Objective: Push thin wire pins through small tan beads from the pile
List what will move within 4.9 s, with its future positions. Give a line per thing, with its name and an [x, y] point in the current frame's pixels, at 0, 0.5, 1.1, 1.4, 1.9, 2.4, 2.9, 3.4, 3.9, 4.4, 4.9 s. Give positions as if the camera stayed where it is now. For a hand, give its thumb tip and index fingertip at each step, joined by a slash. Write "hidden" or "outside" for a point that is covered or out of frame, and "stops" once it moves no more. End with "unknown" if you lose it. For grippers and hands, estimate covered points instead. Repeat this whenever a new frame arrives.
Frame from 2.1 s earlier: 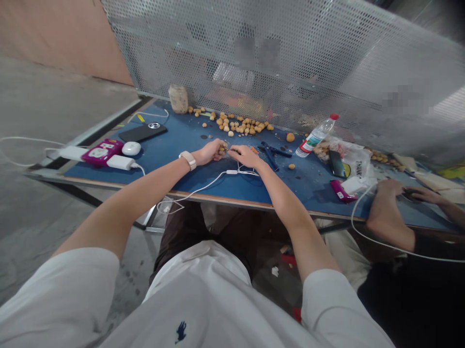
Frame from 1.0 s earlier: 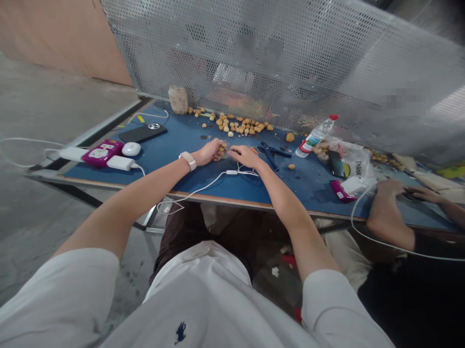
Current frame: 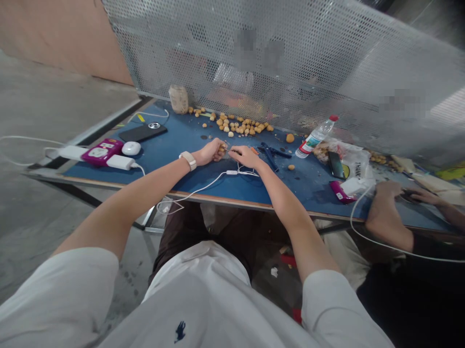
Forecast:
small tan bead: [222, 149] [221, 170] [212, 252] [212, 252] [215, 200] [219, 157] [221, 121] [225, 136] stops
left hand: [225, 143]/[222, 146] [225, 146]/[221, 146] [227, 145]/[223, 146] [232, 186]/[234, 183] [210, 258]/[207, 255] unknown
right hand: [224, 151]/[234, 157] [223, 151]/[233, 158] [234, 142]/[236, 153] [232, 144]/[237, 154] [230, 145]/[236, 154] [230, 146]/[236, 154] [236, 139]/[237, 150] [234, 137]/[234, 149] [229, 139]/[235, 149] stops

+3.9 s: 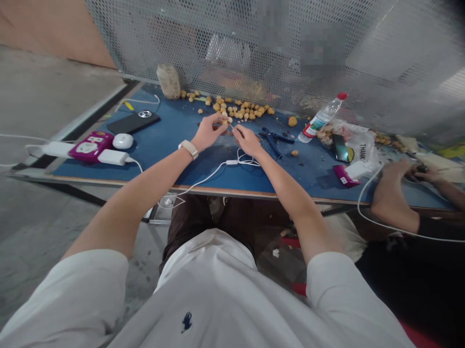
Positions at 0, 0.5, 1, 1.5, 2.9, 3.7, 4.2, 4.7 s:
black pen-shaped tool with thin metal tip: [238, 133] [239, 133] [239, 133] [239, 133] [239, 134] [239, 134] [239, 134] [252, 125]
right hand: [228, 125]/[235, 137] [228, 126]/[236, 138] [229, 127]/[234, 139] [232, 126]/[234, 138] [230, 127]/[233, 139] [228, 127]/[233, 140] [227, 128]/[234, 140] [239, 120]/[242, 132]

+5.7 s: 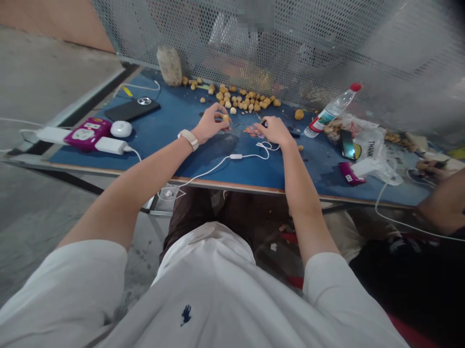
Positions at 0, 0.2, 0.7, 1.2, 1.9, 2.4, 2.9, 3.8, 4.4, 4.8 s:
small tan bead: [226, 118] [225, 118] [227, 117] [227, 121] [228, 125] [229, 125] [229, 126] [229, 128] [229, 126] [230, 122]
black pen-shaped tool with thin metal tip: [263, 123] [249, 123] [244, 128] stops
left hand: [236, 121]/[233, 112] [237, 122]/[234, 111] [234, 123]/[230, 113] [233, 112]/[227, 115] [235, 116]/[226, 117] [237, 113]/[226, 117] [235, 117]/[223, 118] [236, 117]/[226, 120] [235, 121]/[228, 119] [230, 125]/[229, 119]
right hand: [247, 124]/[258, 130] [231, 123]/[238, 129] [230, 130]/[242, 134] [232, 125]/[241, 135] [229, 126]/[239, 136] stops

